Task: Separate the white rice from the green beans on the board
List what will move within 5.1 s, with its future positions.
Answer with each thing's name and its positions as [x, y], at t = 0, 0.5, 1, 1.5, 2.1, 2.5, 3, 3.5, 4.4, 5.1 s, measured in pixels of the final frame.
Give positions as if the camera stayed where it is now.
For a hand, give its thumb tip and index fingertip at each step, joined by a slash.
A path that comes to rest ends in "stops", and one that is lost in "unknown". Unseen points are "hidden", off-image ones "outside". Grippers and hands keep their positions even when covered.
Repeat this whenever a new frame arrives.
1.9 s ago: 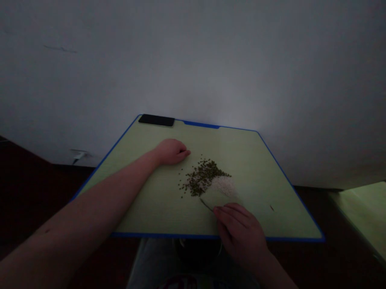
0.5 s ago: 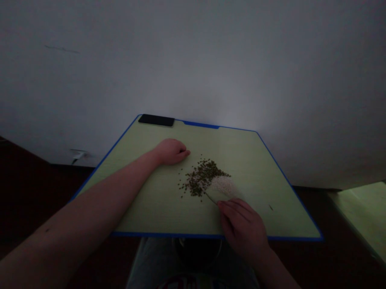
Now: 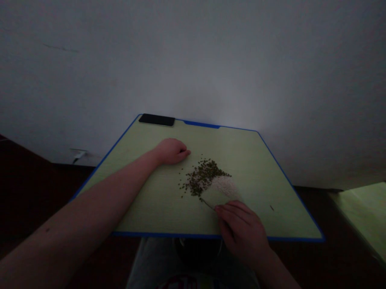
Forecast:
clear plastic protractor: [210, 206] [207, 209] [212, 205] [214, 201] [209, 207] [210, 205] [203, 204] [200, 200] [200, 201] [137, 217]
small cluster of green beans: hidden hidden hidden hidden [199, 202] [199, 202] [197, 202] [191, 211] stops
right hand: [222, 216]/[213, 212] [220, 220]/[208, 216] [223, 216]/[212, 211] [224, 211]/[214, 207] [220, 215]/[210, 211] [220, 213]/[211, 209] [214, 211]/[204, 209] [203, 204]/[194, 202] [212, 201]/[203, 195] [146, 194]/[139, 210]

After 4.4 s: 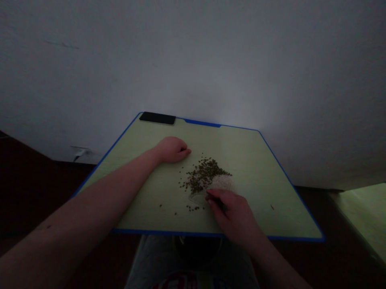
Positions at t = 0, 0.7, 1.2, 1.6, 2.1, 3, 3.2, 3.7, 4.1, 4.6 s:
clear plastic protractor: [200, 199] [138, 214] [162, 214] [186, 212] [209, 196] [213, 208] [211, 208] [215, 206] [215, 198] [224, 191]
right hand: [212, 200]/[204, 194] [146, 192]/[140, 207] [170, 200]/[167, 210] [193, 200]/[190, 210] [220, 196]/[212, 196] [227, 208]/[217, 209] [224, 210]/[214, 210] [227, 210]/[218, 207] [226, 205]/[218, 201] [235, 194]/[228, 191]

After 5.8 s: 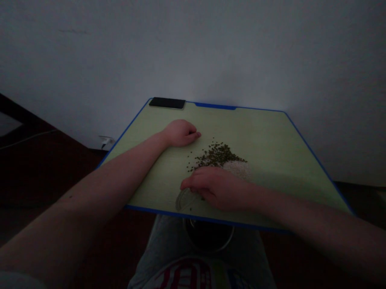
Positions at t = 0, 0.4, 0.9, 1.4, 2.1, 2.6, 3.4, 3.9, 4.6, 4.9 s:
clear plastic protractor: [186, 200] [206, 200] [225, 207] [218, 202] [204, 205] [228, 209] [246, 201] [244, 202] [242, 205] [241, 205]
small cluster of green beans: hidden [212, 205] [220, 218] hidden hidden hidden hidden hidden hidden hidden
right hand: [195, 187]/[178, 190] [216, 188]/[201, 190] [239, 201]/[225, 195] [230, 201]/[218, 193] [217, 199]/[202, 195] [241, 204]/[229, 199] [255, 202]/[251, 192] [254, 204]/[249, 194] stops

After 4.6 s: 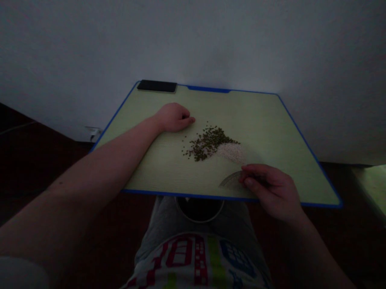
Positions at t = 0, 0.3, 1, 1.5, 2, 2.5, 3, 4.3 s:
clear plastic protractor: [234, 181] [233, 180] [255, 171] [219, 174] [231, 162] [232, 162] [236, 162] [236, 164]
left hand: [194, 120]/[182, 125] [194, 120]/[182, 125] [194, 120]/[182, 125] [193, 120]/[181, 125] [193, 120]/[181, 126] [193, 119]/[181, 126] [165, 99]/[161, 104] [167, 96]/[153, 91]
right hand: [244, 180]/[241, 170] [245, 180]/[241, 171] [265, 180]/[267, 169] [229, 185]/[220, 181] [239, 172]/[230, 168] [243, 170]/[233, 170] [249, 170]/[240, 170] [246, 171]/[241, 171]

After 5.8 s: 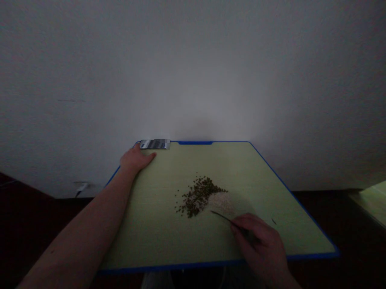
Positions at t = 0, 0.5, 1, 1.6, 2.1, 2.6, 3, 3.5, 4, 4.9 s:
clear plastic protractor: [227, 219] [226, 218] [227, 219] [226, 219] [225, 218] [225, 218] [225, 218] [225, 219] [225, 218] [230, 227]
left hand: [155, 152]/[139, 145] [156, 152]/[142, 143] [155, 153]/[141, 144] [159, 155]/[157, 144] [160, 153]/[157, 142] [160, 154]/[160, 143] [159, 153]/[147, 143] [158, 154]/[145, 143] [159, 161]/[153, 165] [168, 167]/[160, 173]
right hand: [236, 225]/[231, 227] [237, 224]/[232, 226] [237, 224]/[232, 227] [235, 225]/[231, 227] [236, 224]/[231, 226] [236, 224]/[232, 226] [236, 224]/[231, 226] [236, 224]/[231, 226] [235, 224]/[230, 226] [245, 236]/[236, 236]

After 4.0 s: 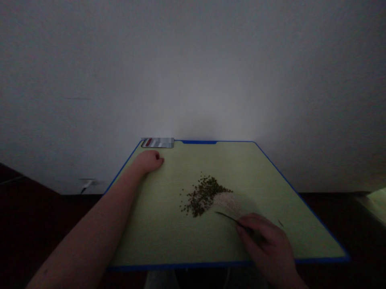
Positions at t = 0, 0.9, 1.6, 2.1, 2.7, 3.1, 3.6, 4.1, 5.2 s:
clear plastic protractor: [231, 218] [237, 227] [236, 227] [238, 227] [225, 233] [218, 229] [224, 219] [219, 221] [214, 224]
left hand: [163, 159]/[157, 163] [172, 166]/[164, 172] stops
right hand: [241, 225]/[237, 227] [252, 237]/[243, 236] [252, 236]/[243, 233] [253, 236]/[244, 233] [241, 246]/[230, 242] [232, 240]/[221, 239] [236, 228]/[225, 226] [232, 232]/[223, 229] [229, 235]/[217, 233]

